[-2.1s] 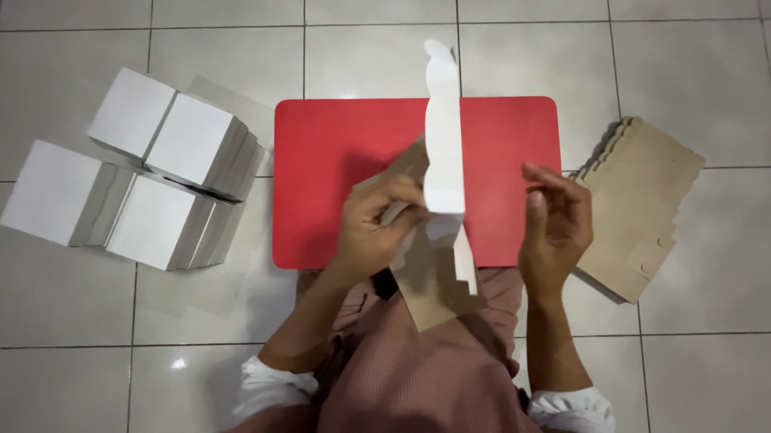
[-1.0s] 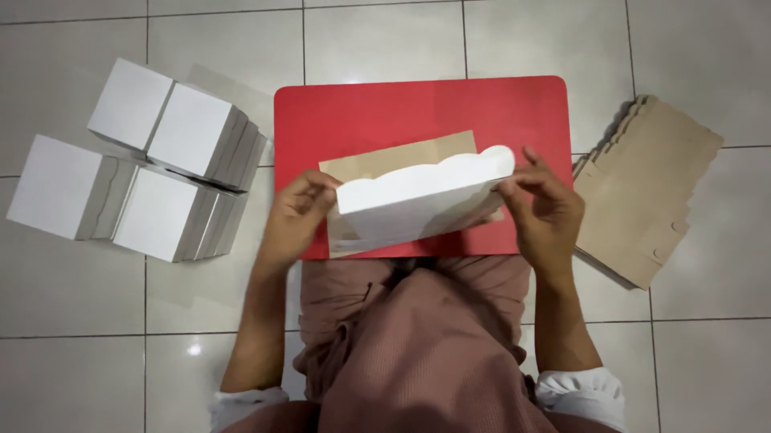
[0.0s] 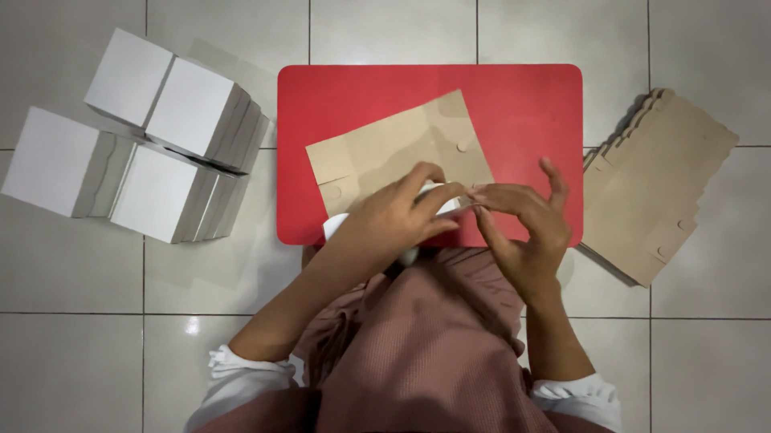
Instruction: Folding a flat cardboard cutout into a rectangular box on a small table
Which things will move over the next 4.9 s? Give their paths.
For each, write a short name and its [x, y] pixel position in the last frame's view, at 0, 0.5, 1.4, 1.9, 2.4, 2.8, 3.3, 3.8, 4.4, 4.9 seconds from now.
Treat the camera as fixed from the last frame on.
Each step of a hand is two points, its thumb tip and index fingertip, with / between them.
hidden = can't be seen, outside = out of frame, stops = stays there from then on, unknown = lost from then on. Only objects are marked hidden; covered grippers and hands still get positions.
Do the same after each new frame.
white and brown cardboard box cutout: [400, 166] [407, 158] [420, 157] [441, 151] [453, 120] [452, 118] [451, 114] [431, 139] [419, 133] [415, 129]
left hand: [453, 223]/[454, 186] [454, 227]/[471, 180] [460, 235]/[487, 186] [464, 255]/[476, 219] [427, 202]/[441, 180] [467, 176]/[473, 158] [462, 171]/[473, 160] [457, 223]/[448, 190] [453, 187]/[453, 178] [433, 188]/[444, 172]
right hand: [472, 203]/[477, 201] [474, 194]/[477, 189] [464, 198]/[469, 182] [472, 233]/[485, 205] [450, 207]/[456, 188] [544, 124]/[574, 118] [557, 92]/[553, 112] [485, 189]/[490, 206] [472, 209]/[488, 212] [471, 195]/[477, 192]

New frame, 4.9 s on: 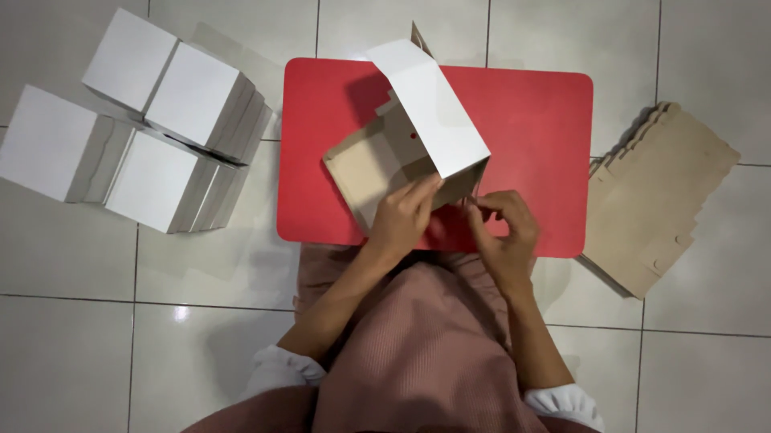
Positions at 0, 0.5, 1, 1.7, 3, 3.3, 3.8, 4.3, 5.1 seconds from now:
white and brown cardboard box cutout: [416, 132] [410, 135] [408, 134] [403, 136] [387, 131] [391, 129] [396, 126] [406, 126] [400, 130]
left hand: [431, 193]/[443, 178] [423, 191]/[446, 175] [430, 185]/[440, 173] [436, 189]/[439, 183] [418, 187]/[410, 185] [421, 181]/[415, 179] [426, 182]/[421, 182] [429, 184]/[418, 191] [435, 194]/[426, 182]
right hand: [469, 202]/[475, 199] [458, 194]/[460, 195] [458, 190]/[457, 195] [450, 187]/[451, 187] [443, 192]/[444, 187] [444, 185]/[444, 181] [451, 184]/[449, 184] [455, 186]/[454, 188] [433, 190]/[444, 188]

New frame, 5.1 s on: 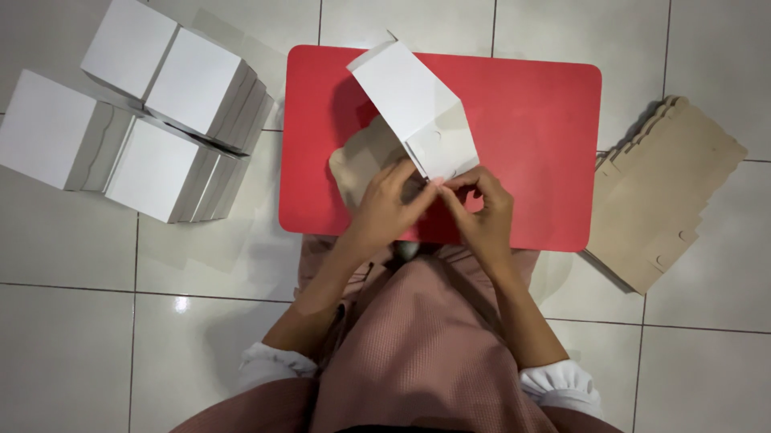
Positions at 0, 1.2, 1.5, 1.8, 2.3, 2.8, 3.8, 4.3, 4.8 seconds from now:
white and brown cardboard box cutout: [407, 123] [468, 170] [464, 167] [467, 166] [453, 169] [438, 181] stops
left hand: [441, 189]/[432, 176] [424, 141]/[466, 148] [433, 135]/[454, 140] [426, 139]/[440, 144] [447, 160]/[450, 171] [456, 184]/[442, 168] [453, 187]/[452, 178] [457, 191]/[448, 170] [453, 199]/[439, 168]
right hand: [439, 185]/[450, 183] [506, 182]/[506, 160] [509, 186]/[504, 165] [519, 177]/[517, 155] [495, 181]/[494, 145] [451, 189]/[472, 156] [468, 171]/[474, 171] [466, 172]/[470, 173] [454, 178]/[455, 173]

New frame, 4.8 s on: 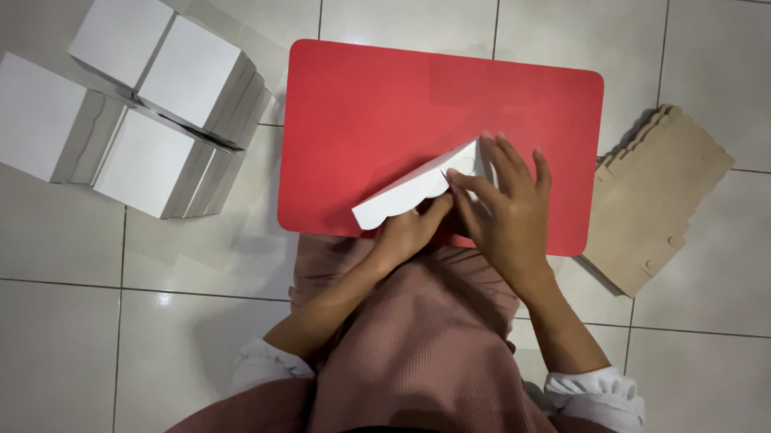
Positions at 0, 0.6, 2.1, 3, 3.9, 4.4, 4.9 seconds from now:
white and brown cardboard box cutout: [434, 180] [444, 173] [455, 156] [452, 152] [476, 199] [464, 170] [458, 154]
left hand: [451, 201]/[437, 169] [474, 224]/[479, 237] [480, 198]/[480, 201] [459, 235]/[465, 220] [458, 195]/[447, 143] [441, 172]/[432, 125] [472, 195]/[456, 113]
right hand: [453, 181]/[455, 175] [461, 185]/[474, 145] [495, 181]/[501, 192] [479, 195]/[495, 170] [492, 166]/[513, 133] [469, 228]/[464, 192] [490, 209]/[507, 157]

